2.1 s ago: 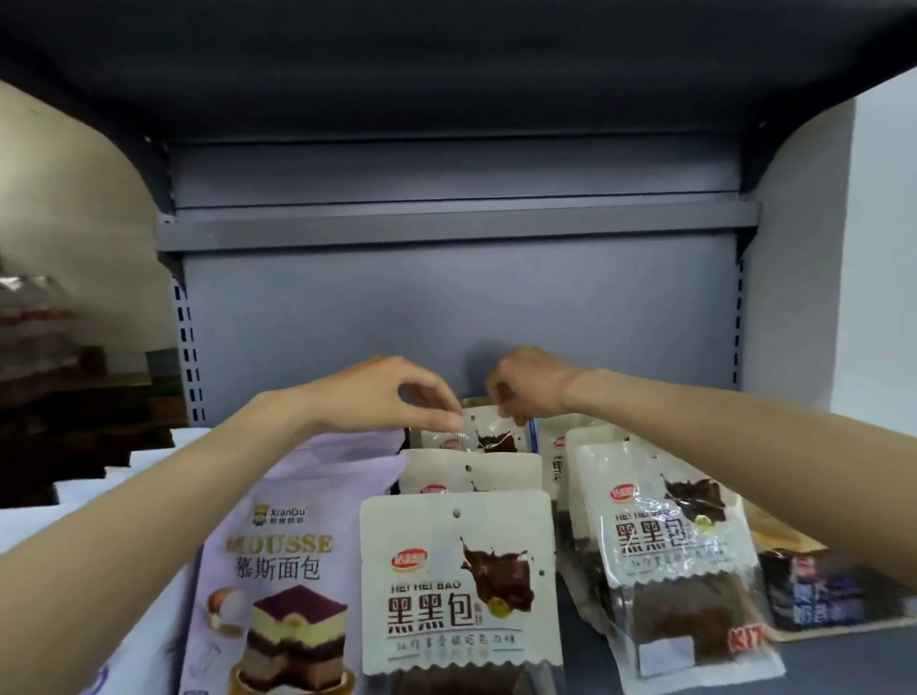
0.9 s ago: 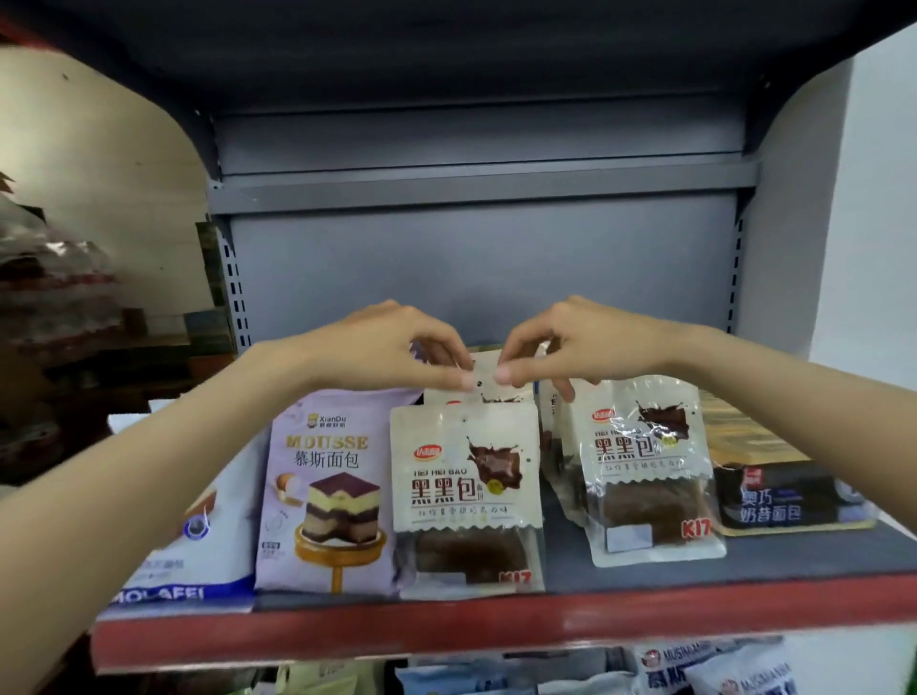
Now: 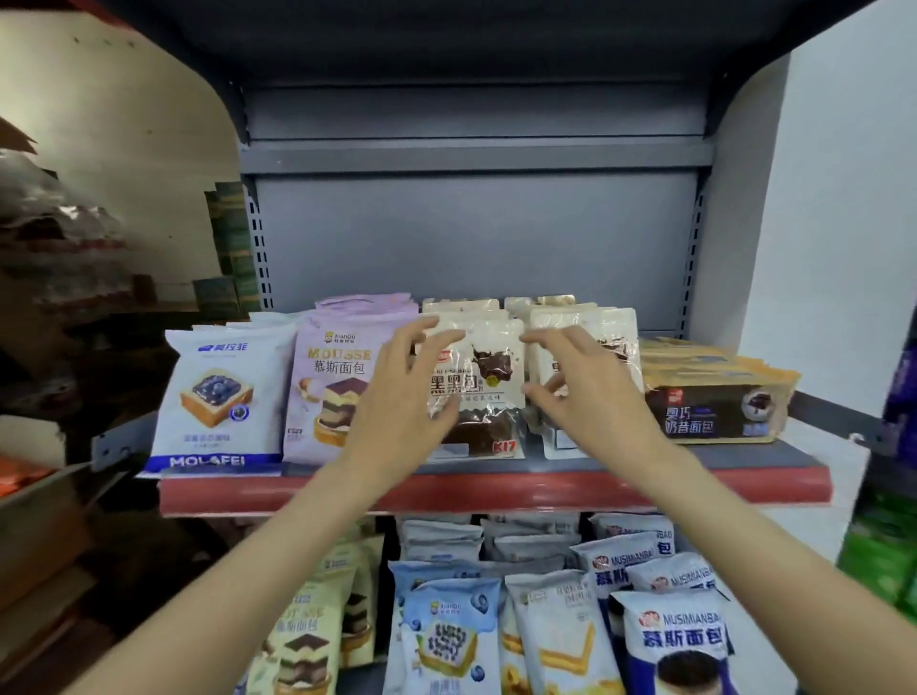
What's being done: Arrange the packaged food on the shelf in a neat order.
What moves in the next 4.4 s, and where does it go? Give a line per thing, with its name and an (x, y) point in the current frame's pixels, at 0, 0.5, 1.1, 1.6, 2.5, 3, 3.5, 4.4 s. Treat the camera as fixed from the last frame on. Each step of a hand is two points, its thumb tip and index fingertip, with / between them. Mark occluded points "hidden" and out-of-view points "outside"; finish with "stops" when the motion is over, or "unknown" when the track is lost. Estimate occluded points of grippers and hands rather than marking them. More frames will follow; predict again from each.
purple mousse bread pack: (341, 390) (341, 390) (341, 390) (341, 390) (361, 386) (368, 392) stops
left hand: (455, 393)/(456, 331) (489, 432)/(437, 343) (486, 435)/(441, 340) (447, 433)/(434, 361) (341, 436)/(336, 338) (246, 286)/(260, 269) (318, 284)/(328, 273) (336, 294)/(362, 290)
right hand: (522, 381)/(516, 333) (509, 417)/(497, 358) (524, 422)/(499, 360) (522, 414)/(509, 373) (396, 429)/(362, 370) (386, 308)/(373, 296) (392, 281)/(384, 273) (410, 295)/(403, 286)

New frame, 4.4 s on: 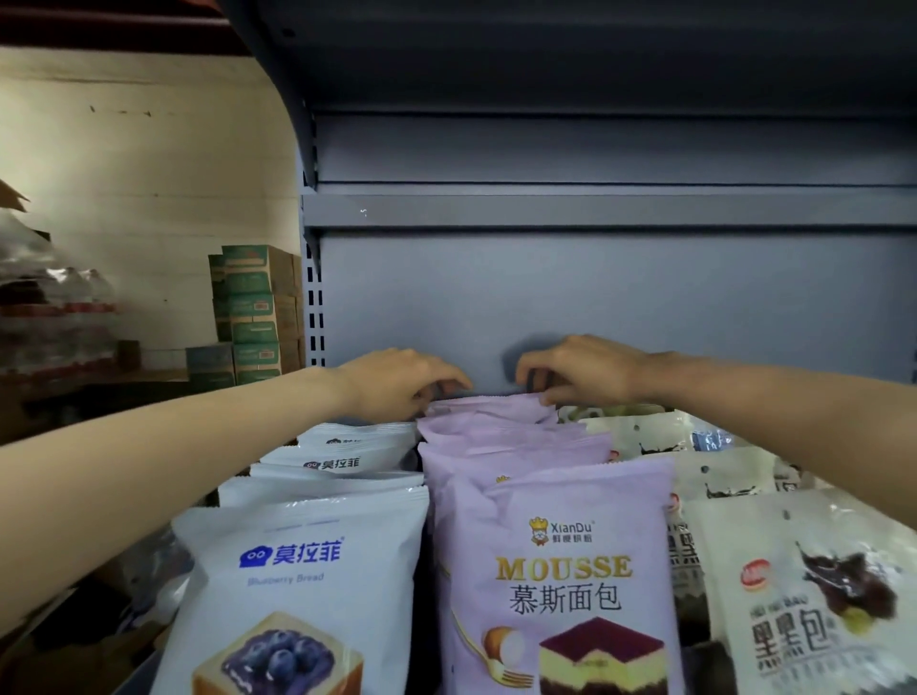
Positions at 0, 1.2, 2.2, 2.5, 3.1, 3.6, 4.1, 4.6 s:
purple mousse bread pack: (566, 609) (566, 609) (566, 609) (566, 609) (562, 635) (568, 638) (566, 630) (567, 642)
purple mousse bread pack: (516, 459) (517, 455) (526, 455) (544, 448) (549, 459) (549, 459) (549, 459) hidden
purple mousse bread pack: (490, 406) (519, 411) (519, 411) (519, 411) (519, 411) (519, 411) (519, 411) hidden
left hand: (429, 399)/(465, 391) (455, 447)/(473, 433) (459, 467)/(474, 453) (480, 464)/(494, 446) (525, 578)/(506, 492) (536, 598)/(535, 454) (511, 571)/(517, 438) outside
right hand: (539, 399)/(525, 386) (567, 426)/(553, 423) (586, 448)/(583, 443) (599, 443)/(597, 437) (617, 538)/(589, 467) outside/(561, 619) outside/(536, 616) outside

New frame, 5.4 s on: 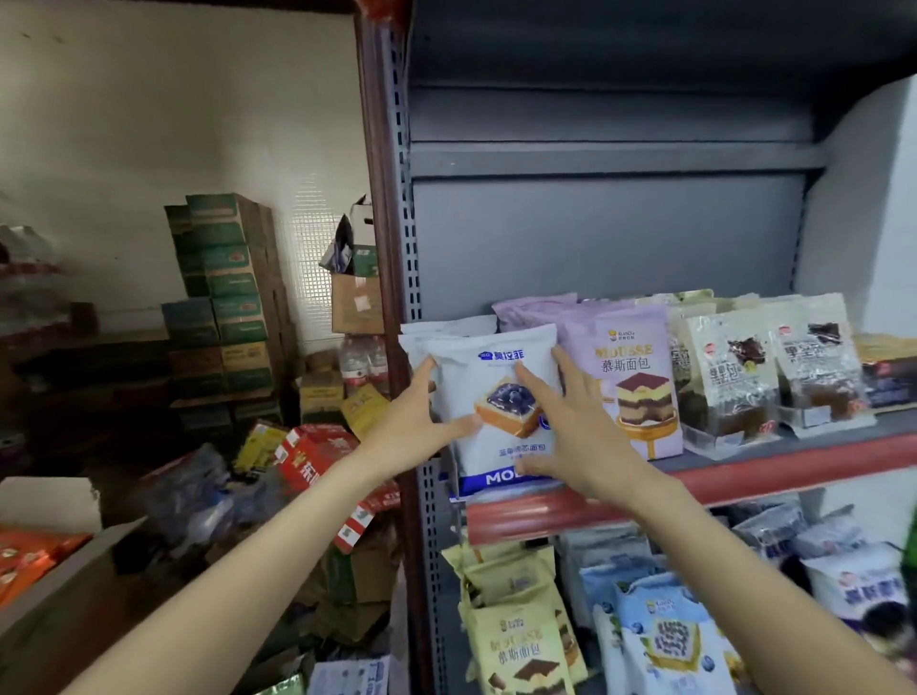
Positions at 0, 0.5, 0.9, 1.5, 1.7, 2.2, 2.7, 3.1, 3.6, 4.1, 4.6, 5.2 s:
left hand: (486, 415)/(443, 347) (400, 329)/(400, 306) (412, 319)/(416, 314) (426, 320)/(425, 322) (425, 315)/(425, 316) (432, 306)/(433, 308) (439, 334)/(432, 334) (441, 336)/(435, 335) (412, 316)/(413, 316) (456, 389)/(422, 341) (502, 372)/(445, 335) (479, 409)/(459, 337)
right hand: (509, 456)/(514, 353) (503, 309)/(486, 298) (478, 311)/(461, 305) (466, 330)/(467, 323) (467, 316)/(469, 311) (478, 340)/(466, 338) (476, 330)/(471, 325) (512, 418)/(447, 352) (511, 461)/(449, 407) (497, 452)/(480, 373) (504, 447)/(496, 361) (502, 449)/(494, 363)

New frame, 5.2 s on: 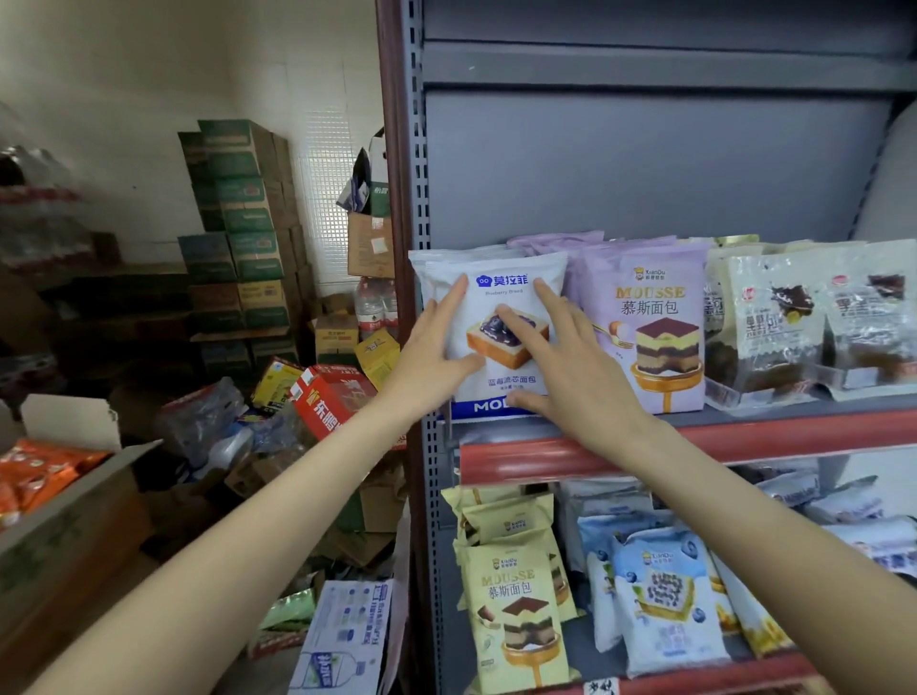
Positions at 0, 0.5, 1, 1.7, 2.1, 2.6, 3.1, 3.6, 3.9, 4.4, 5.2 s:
white Molafei blueberry bread pack: (497, 338) (498, 339) (508, 365) hidden hidden hidden hidden hidden hidden hidden hidden
yellow mousse bread pack: (513, 612) (513, 612) (513, 612) (506, 600) (506, 591) (506, 595) (503, 569) (511, 574) (512, 576) (500, 562) (504, 568)
yellow mousse bread pack: (509, 519) (509, 519) (509, 519) (509, 519) (497, 518) (497, 519) (492, 503) (504, 502) (505, 506) (494, 492) (481, 496)
left hand: (482, 349)/(465, 268) (487, 357)/(456, 271) (421, 547)/(443, 541) (541, 651)/(472, 562) (530, 638)/(472, 547) (510, 660)/(463, 550) (496, 554)/(428, 503) (517, 555)/(451, 490) (524, 565)/(457, 499) (504, 591)/(454, 514) (521, 595)/(463, 508)
right hand: (503, 392)/(501, 299) (520, 370)/(517, 308) (626, 603)/(618, 578) (534, 633)/(560, 549) (511, 630)/(528, 539) (519, 668)/(516, 558) (504, 603)/(524, 511) (505, 600)/(530, 512) (508, 604)/(532, 509) (499, 595)/(522, 504) (488, 488)/(492, 454)

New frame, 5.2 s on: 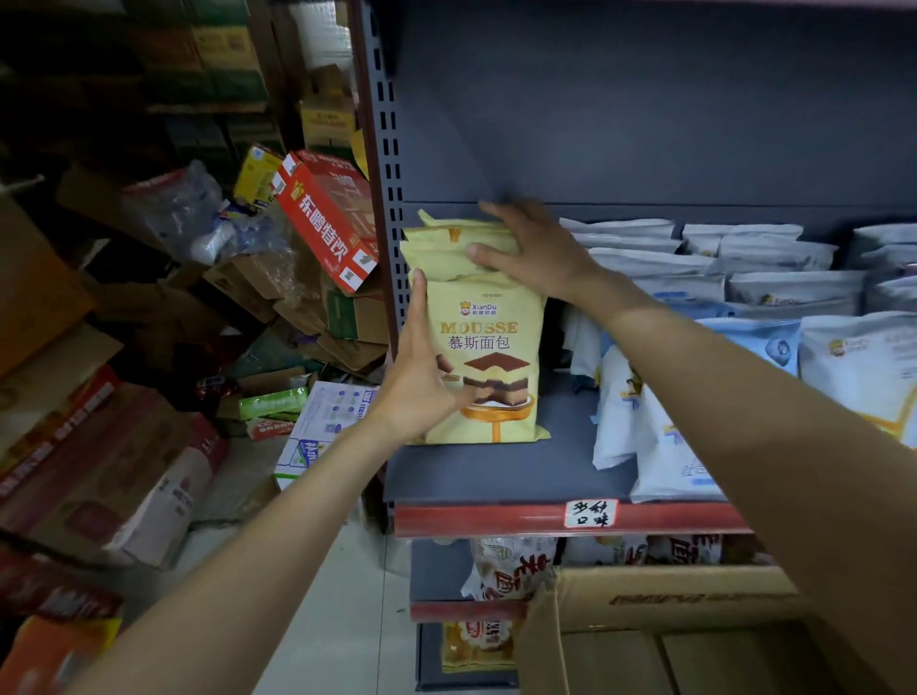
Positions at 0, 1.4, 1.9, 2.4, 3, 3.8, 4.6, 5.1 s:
blue blueberry toast pack: (695, 430) (695, 430) (695, 430) (695, 430) (705, 404) (671, 389) (670, 394) (645, 392)
blue blueberry toast pack: (616, 401) (616, 401) (616, 401) (616, 401) (672, 313) (686, 297) (660, 298) (660, 298)
pale blue bread pack: hidden hidden hidden hidden (701, 283) (701, 283) (616, 278) (596, 277)
pale blue bread pack: hidden hidden hidden hidden (652, 228) (652, 228) (652, 228) (630, 228)
left hand: (496, 391)/(420, 263) (483, 390)/(403, 268) (457, 434)/(420, 309) (461, 395)/(418, 312) (722, 447)/(630, 327) (677, 424)/(611, 318) (686, 454)/(658, 316) (663, 447)/(626, 316)
right hand: (468, 246)/(483, 204) (466, 227)/(460, 199) (502, 442)/(507, 330) (529, 423)/(515, 344) (711, 432)/(767, 349) (671, 415)/(719, 322) (645, 265)/(642, 228) (629, 247)/(635, 211)

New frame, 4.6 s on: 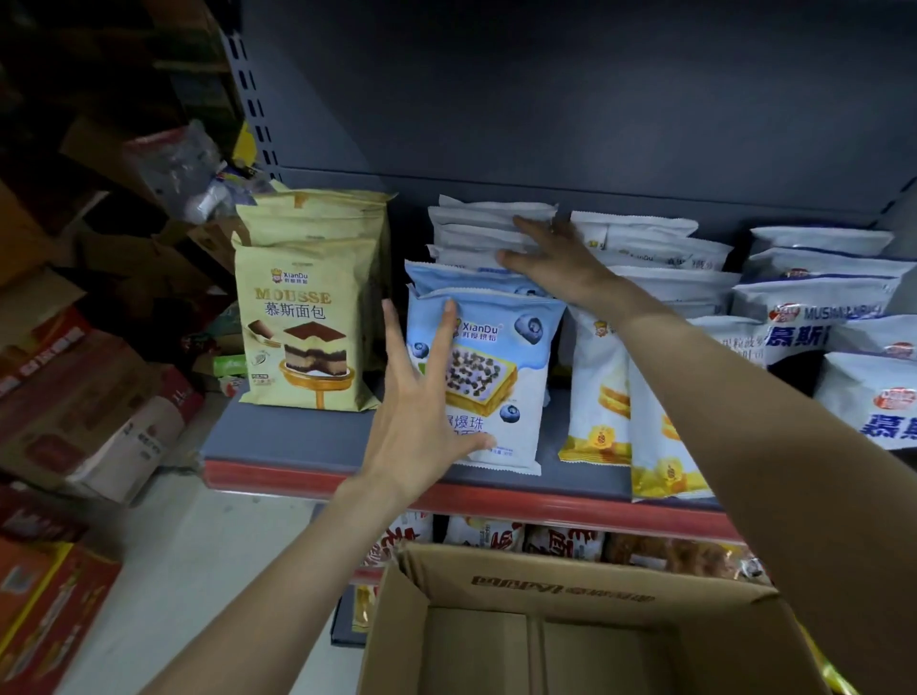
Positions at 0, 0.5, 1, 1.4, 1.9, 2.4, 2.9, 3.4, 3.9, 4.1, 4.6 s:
blue blueberry toast pack: (480, 380) (452, 375) (449, 378) stops
pale blue bread pack: (473, 259) (456, 258) (452, 258) (468, 259) (468, 259) (468, 259) (468, 259) (468, 259) (479, 264) (481, 264) (473, 263)
pale blue bread pack: (494, 209) (482, 209) (448, 208) (460, 209) (464, 211) (481, 212) stops
left hand: (498, 441)/(449, 298) (473, 432)/(413, 294) (467, 422)/(410, 297) (466, 420)/(411, 297) (470, 419)/(419, 297) (432, 230)/(440, 214) (428, 213)/(420, 207) (433, 225)/(430, 210) (436, 244)/(434, 235) (441, 247)/(431, 240) (426, 219)/(429, 208)
right hand: (496, 249)/(513, 211) (486, 228)/(510, 193) (485, 227)/(481, 205) (507, 208)/(504, 217) (538, 201)/(531, 207) (530, 211)/(524, 215) (530, 213)/(520, 219) (530, 217)/(526, 206) (520, 257)/(517, 247) (517, 250)/(518, 244) (551, 233)/(556, 222)

